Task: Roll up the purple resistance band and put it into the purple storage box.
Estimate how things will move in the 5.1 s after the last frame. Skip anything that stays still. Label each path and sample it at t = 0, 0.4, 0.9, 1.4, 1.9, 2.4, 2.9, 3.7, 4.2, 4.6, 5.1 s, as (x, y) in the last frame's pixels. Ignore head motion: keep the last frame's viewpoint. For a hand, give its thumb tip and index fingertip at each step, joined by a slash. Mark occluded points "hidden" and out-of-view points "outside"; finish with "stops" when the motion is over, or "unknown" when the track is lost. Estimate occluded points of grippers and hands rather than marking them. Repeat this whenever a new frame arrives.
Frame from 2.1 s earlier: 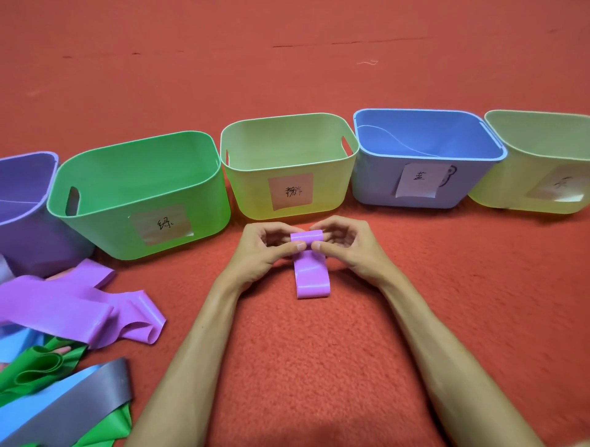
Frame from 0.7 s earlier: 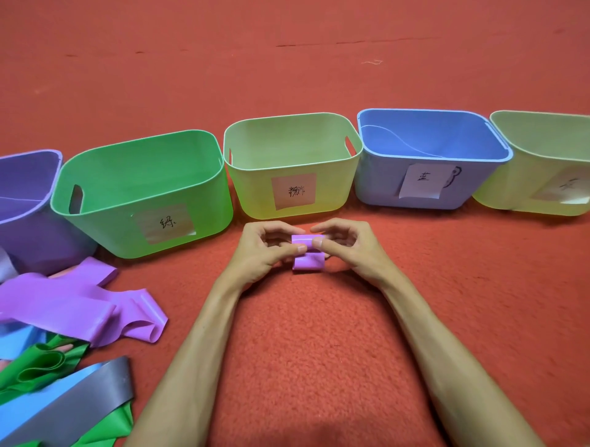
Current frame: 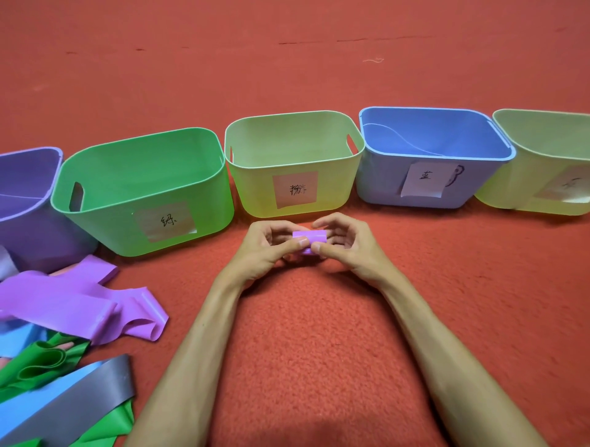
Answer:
purple resistance band: (310, 241) (310, 240) (304, 236) (52, 223) outside (25, 210) (20, 216) (29, 209) stops
purple resistance band: (89, 307) (89, 307) (89, 307) (89, 307) (89, 307) (89, 307) (89, 307) (97, 308) (253, 285) (332, 233) (336, 272)
left hand: (307, 242)/(309, 235) (307, 253)/(306, 235) (303, 254)/(299, 234) (54, 241)/(40, 218) outside (17, 224)/(13, 217) (6, 231)/(3, 223) (20, 298)/(46, 293) (242, 299)/(251, 292) (301, 244)/(311, 261) (304, 194)/(318, 203)
right hand: (312, 245)/(313, 231) (312, 248)/(311, 235) (307, 249)/(310, 230) (86, 224)/(66, 203) (2, 215)/(13, 201) (51, 222)/(37, 206) (39, 227)/(29, 198) (104, 301)/(107, 292) (247, 183)/(239, 196) (357, 174)/(354, 196) (348, 265)/(367, 266)

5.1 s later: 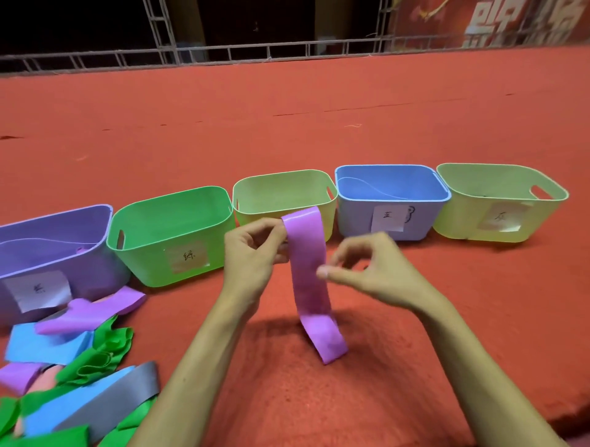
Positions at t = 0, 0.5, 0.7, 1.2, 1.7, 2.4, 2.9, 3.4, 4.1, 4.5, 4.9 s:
purple resistance band: (311, 281) (297, 280) (301, 265) (296, 245) (292, 352) (291, 355) (294, 351) (293, 348) stops
left hand: (287, 228)/(295, 233) (275, 221)/(286, 231) (275, 228)/(297, 227) (304, 318)/(304, 327) (308, 417)/(295, 444) (277, 265)/(281, 268) (280, 270)/(283, 270) (281, 270)/(283, 268) (281, 275)/(281, 272) stops
right hand: (317, 274)/(332, 275) (293, 210)/(295, 207) (292, 189)/(291, 177) (299, 137)/(304, 127) (287, 264)/(291, 260) (285, 267)/(289, 263) (288, 266)/(285, 268) (288, 267)/(287, 266) (287, 277)/(286, 270) stops

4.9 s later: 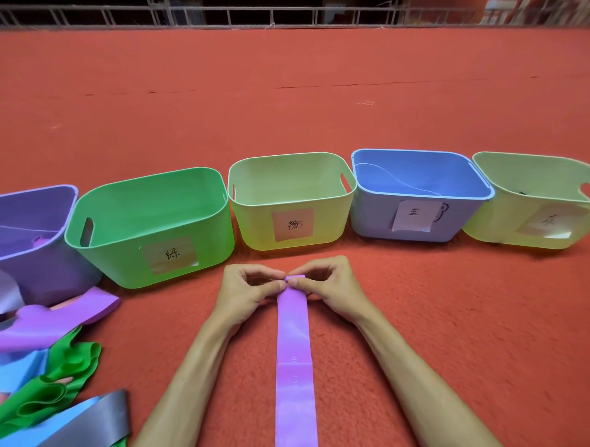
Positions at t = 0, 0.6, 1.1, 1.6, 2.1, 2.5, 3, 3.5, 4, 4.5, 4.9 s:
purple resistance band: (295, 362) (294, 361) (293, 355) (292, 354) (289, 354) (290, 355) (289, 356) (288, 354) (288, 355) (291, 353) (290, 347)

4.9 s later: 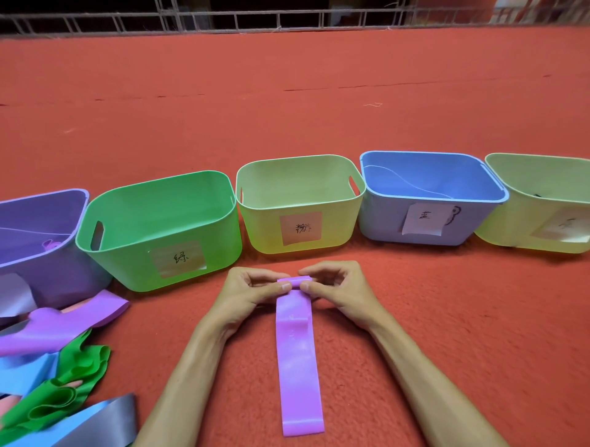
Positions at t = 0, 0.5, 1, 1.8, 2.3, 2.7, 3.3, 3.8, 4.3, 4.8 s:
purple resistance band: (298, 353) (299, 346) (298, 339) (297, 328) (295, 318) (296, 313) (296, 307) (295, 302) (294, 293) (294, 288)

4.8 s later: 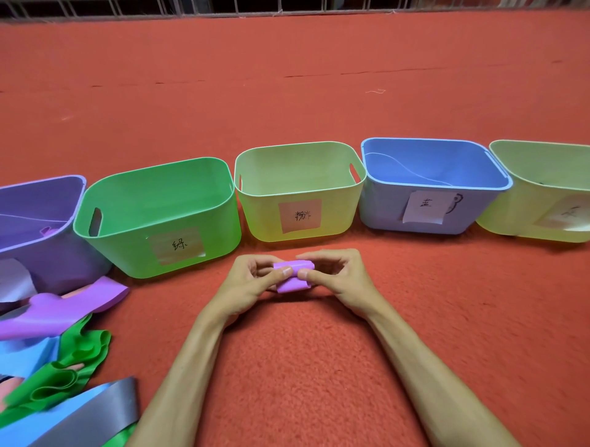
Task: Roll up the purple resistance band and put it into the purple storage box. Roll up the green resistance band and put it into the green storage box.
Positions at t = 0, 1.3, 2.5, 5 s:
purple resistance band: (293, 276) (135, 253) (20, 241) hidden
green resistance band: (57, 375) (57, 375) (57, 375) (307, 345)
left hand: (293, 270)/(295, 269) (140, 273)/(130, 251) (18, 248)/(14, 243) (320, 435)/(309, 416)
right hand: (300, 274)/(298, 260) (153, 261)/(144, 239) (28, 242)/(27, 238) (316, 269)/(315, 264)

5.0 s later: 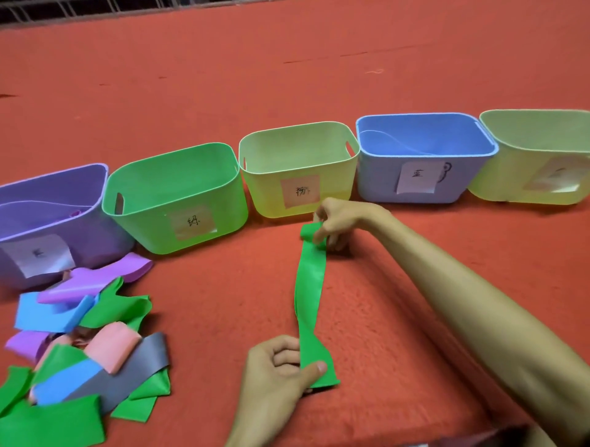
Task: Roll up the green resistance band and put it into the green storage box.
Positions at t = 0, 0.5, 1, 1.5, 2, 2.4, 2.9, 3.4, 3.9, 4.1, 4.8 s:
green resistance band: (311, 304) (318, 325) (320, 328) (316, 325) stops
left hand: (322, 370)/(313, 357) (322, 391)/(320, 414) (285, 306)/(267, 331) (307, 221)/(304, 235) (304, 228)/(306, 231) (303, 225)/(306, 231) (302, 225)/(304, 229) (301, 222)/(305, 229) (302, 228)/(304, 229) stops
right hand: (317, 239)/(316, 235) (308, 224)/(307, 222) (323, 235)/(318, 224) (321, 231)/(321, 212) (315, 227)/(315, 228) (314, 226)/(316, 227) (314, 220)/(315, 224) (313, 223)/(312, 223) (312, 231)/(310, 224) (311, 227)/(311, 230) (311, 228)/(311, 229)

